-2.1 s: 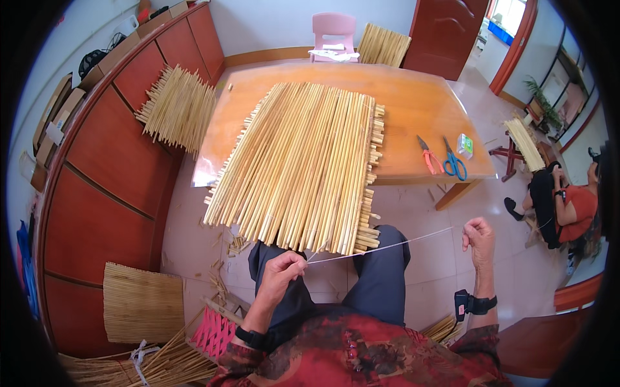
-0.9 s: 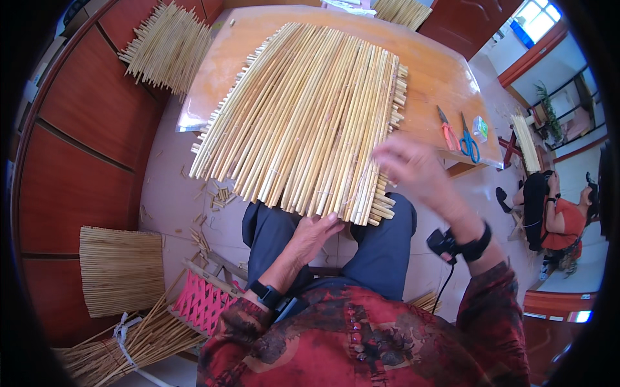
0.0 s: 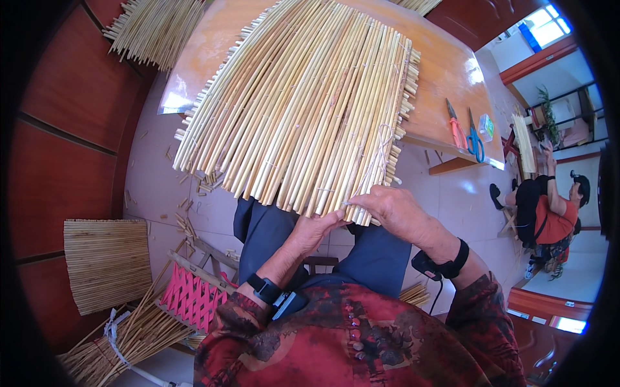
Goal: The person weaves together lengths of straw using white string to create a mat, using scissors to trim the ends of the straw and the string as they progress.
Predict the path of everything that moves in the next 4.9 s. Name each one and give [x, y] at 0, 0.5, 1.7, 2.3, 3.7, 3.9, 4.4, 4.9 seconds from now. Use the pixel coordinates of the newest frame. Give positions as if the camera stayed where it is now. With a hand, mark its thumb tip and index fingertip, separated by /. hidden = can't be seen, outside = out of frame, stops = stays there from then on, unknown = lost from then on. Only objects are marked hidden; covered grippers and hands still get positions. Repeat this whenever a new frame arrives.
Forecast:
right hand: [369, 208]/[357, 203] [366, 209]/[355, 203] [368, 208]/[356, 202] [365, 206]/[356, 201] [361, 211]/[362, 206] [361, 212]/[363, 207] [357, 214]/[361, 209] [351, 214]/[355, 209]

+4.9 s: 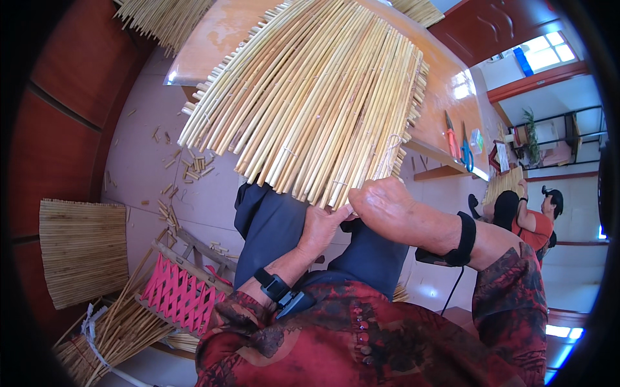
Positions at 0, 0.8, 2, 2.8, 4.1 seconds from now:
woven straw mat: [317, 97] [317, 94] [317, 95] [320, 94] [399, 93]
white string: [391, 153] [391, 155] [389, 155] [390, 157] [415, 154]
left hand: [353, 206]/[350, 194] [347, 204]/[345, 194] [346, 204]/[341, 196] [338, 205]/[337, 197] [353, 175]/[377, 157]
right hand: [361, 208]/[366, 204] [362, 209]/[367, 204] [350, 208]/[354, 201] [342, 202]/[347, 187] [363, 237]/[357, 228]

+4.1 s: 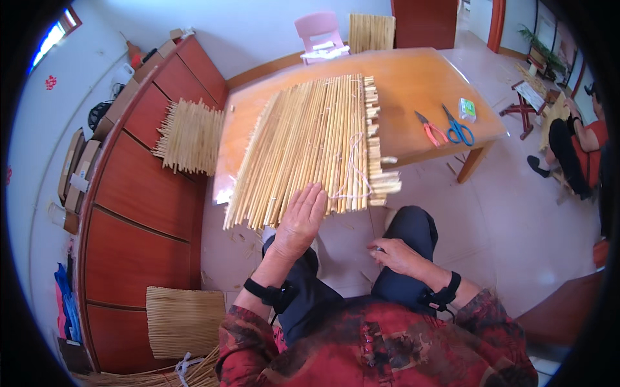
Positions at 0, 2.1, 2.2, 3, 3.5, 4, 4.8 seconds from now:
woven straw mat: [310, 145] [301, 166] [303, 167] [315, 183] [318, 177] [314, 181] [297, 185]
red-handled pliers: [429, 129] [429, 129] [429, 129] [429, 129] [425, 117] [431, 123] [305, 247]
left hand: [316, 213]/[320, 193] [257, 234]/[252, 228] [259, 235]/[252, 228] [277, 238]/[272, 232] [274, 254]/[275, 256] [279, 255]/[283, 270] [307, 255]/[317, 254]
right hand: [372, 256]/[370, 251] [389, 227]/[390, 230] [389, 227]/[391, 230] [401, 217]/[403, 218] [430, 132]/[432, 128] [436, 121]/[439, 125] [317, 245]/[314, 239]

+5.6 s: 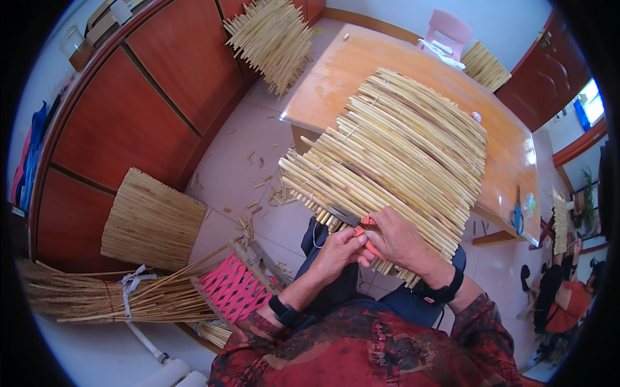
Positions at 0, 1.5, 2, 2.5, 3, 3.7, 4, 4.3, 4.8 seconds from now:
red-handled pliers: [358, 225] [362, 217] [378, 215] [357, 208] [374, 154] [440, 183] [479, 178] [491, 185] [495, 194]
metal sewing needle: hidden hidden hidden hidden hidden [386, 192] [336, 209] [349, 217] [373, 230]
left hand: [364, 235]/[371, 239] [319, 182]/[319, 180] [319, 183]/[319, 182] [319, 186]/[320, 185] [325, 189]/[326, 189] [360, 210]/[362, 203] [346, 216]/[352, 209] [379, 250]/[383, 242] [389, 250]/[396, 239]
right hand: [368, 237]/[372, 221] [370, 217]/[378, 203] [383, 224]/[387, 212] [370, 218]/[371, 204] [381, 188]/[389, 177] [441, 202]/[441, 196] [482, 188]/[484, 187] [489, 192]/[496, 192] [402, 250]/[396, 227]

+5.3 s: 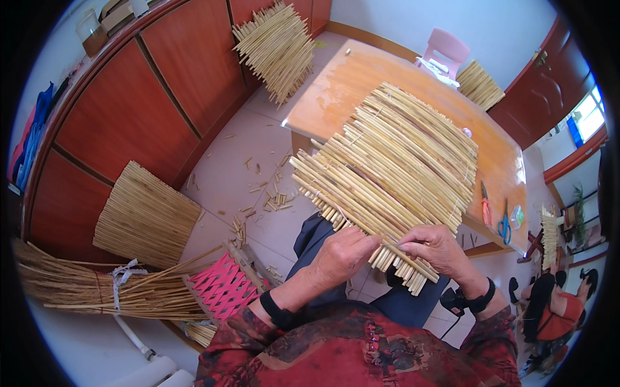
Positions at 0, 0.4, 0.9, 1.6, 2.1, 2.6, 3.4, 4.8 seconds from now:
white string: [345, 219] [348, 220] [447, 170] [394, 200] [393, 202] [369, 184] [343, 188] [389, 207]
metal sewing needle: [390, 243] [399, 220] hidden hidden hidden [349, 188] hidden hidden
left hand: [372, 247]/[378, 239] [379, 242]/[383, 232] [333, 221]/[326, 193] [329, 196]/[331, 195] [330, 198]/[330, 193] [331, 196]/[330, 190] [332, 200]/[330, 193] [352, 224]/[349, 216]
right hand: [405, 246]/[401, 245] [402, 217]/[400, 203] [537, 103]/[529, 92] [348, 207]/[351, 205] [343, 219]/[353, 214] [351, 193]/[348, 198] [339, 198]/[342, 211] [410, 244]/[406, 241]

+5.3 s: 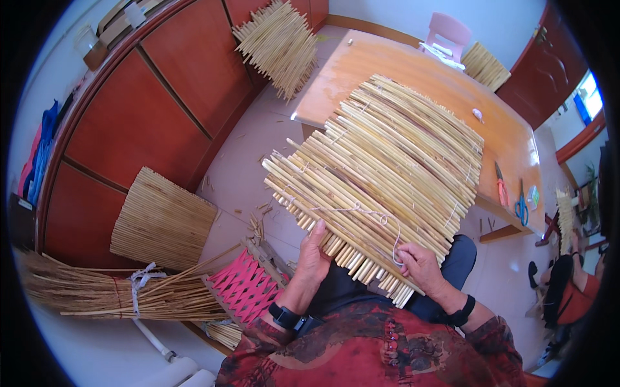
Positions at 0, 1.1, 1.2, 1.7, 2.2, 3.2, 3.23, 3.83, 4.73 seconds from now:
woven straw mat: [383, 182] [366, 182] [365, 181] [361, 176] [361, 176] [360, 173] [360, 173] [359, 173] [385, 137]
white string: [378, 215] [305, 200] [305, 199] [302, 196] [301, 194] [301, 196] [301, 195] [299, 196] [379, 191]
metal sewing needle: hidden [316, 202] [316, 201] [314, 201] [311, 202] [311, 200] [311, 200] [310, 199] [365, 173]
left hand: [324, 222]/[329, 216] [332, 217]/[323, 207] [332, 217]/[324, 208] [330, 219]/[323, 209] [330, 219]/[321, 210] [329, 218]/[320, 209] [329, 218]/[320, 209] [328, 217]/[319, 207] [374, 208]/[359, 181]
right hand: [401, 256]/[397, 256] [329, 204]/[326, 200] [329, 203]/[326, 200] [331, 201]/[324, 199] [327, 203]/[327, 201] [331, 199]/[323, 198] [331, 199]/[323, 198] [329, 198]/[321, 196] [395, 189]/[389, 181]

